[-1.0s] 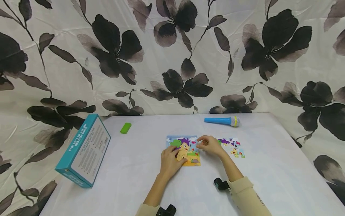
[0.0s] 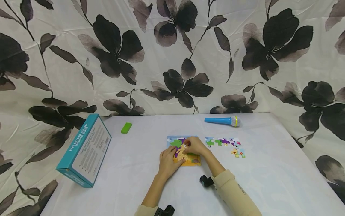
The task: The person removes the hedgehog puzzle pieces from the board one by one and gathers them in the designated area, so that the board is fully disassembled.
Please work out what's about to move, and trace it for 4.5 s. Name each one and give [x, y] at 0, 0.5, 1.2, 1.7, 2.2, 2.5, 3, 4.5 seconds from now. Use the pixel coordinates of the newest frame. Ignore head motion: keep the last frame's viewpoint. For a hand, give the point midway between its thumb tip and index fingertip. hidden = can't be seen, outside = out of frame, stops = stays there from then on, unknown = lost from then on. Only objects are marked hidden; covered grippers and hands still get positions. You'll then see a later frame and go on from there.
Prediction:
beige hedgehog face and body puzzle piece: [183, 151] [183, 151] [183, 150] [183, 150] [182, 150] [182, 150] [182, 149] [205, 151]
right hand: [178, 148] [178, 146] [178, 147] [177, 146] [177, 146] [177, 146] [177, 146] [200, 145]

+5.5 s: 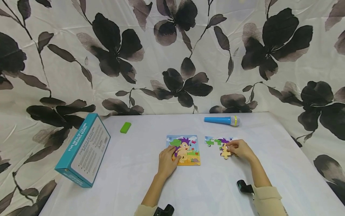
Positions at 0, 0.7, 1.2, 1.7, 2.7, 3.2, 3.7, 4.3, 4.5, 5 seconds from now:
right hand: [221, 147] [220, 148] [221, 149] [215, 149] [215, 150] [198, 143] [174, 144] [170, 148] stops

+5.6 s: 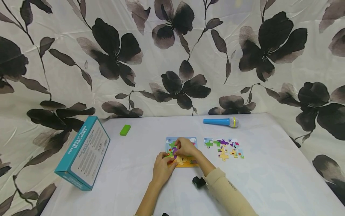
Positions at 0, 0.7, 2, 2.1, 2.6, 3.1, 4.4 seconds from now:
purple spines and flowers puzzle piece: [172, 152] [172, 152] [200, 151] [203, 151] [210, 152] stops
right hand: [170, 149] [170, 146] [196, 146] [199, 146] [205, 148] [205, 150] [204, 152]

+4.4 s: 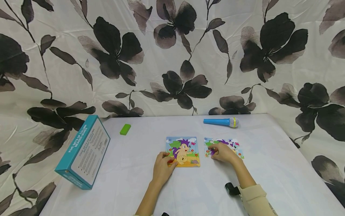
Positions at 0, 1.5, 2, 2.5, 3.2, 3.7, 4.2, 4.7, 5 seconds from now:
right hand: [204, 152] [205, 148] [205, 150] [203, 154] [204, 154] [193, 152] [183, 156] stops

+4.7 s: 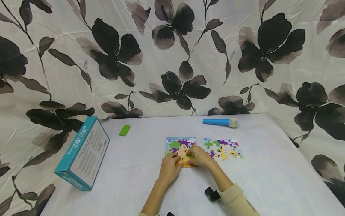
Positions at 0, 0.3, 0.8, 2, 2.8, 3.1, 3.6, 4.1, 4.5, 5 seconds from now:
green and orange corner puzzle piece: [191, 159] [191, 159] [191, 158] [191, 157] [195, 158] [204, 157] [226, 162] [240, 167] [242, 168] [238, 167]
right hand: [181, 158] [181, 159] [181, 158] [182, 157] [191, 152] [198, 151] [220, 156] [235, 162] [236, 165] [233, 164]

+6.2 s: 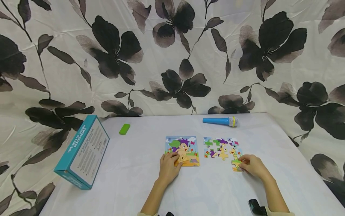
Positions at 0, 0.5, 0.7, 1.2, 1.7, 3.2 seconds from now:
right hand: [233, 162] [233, 163] [231, 159] [199, 152] [178, 157] [179, 158]

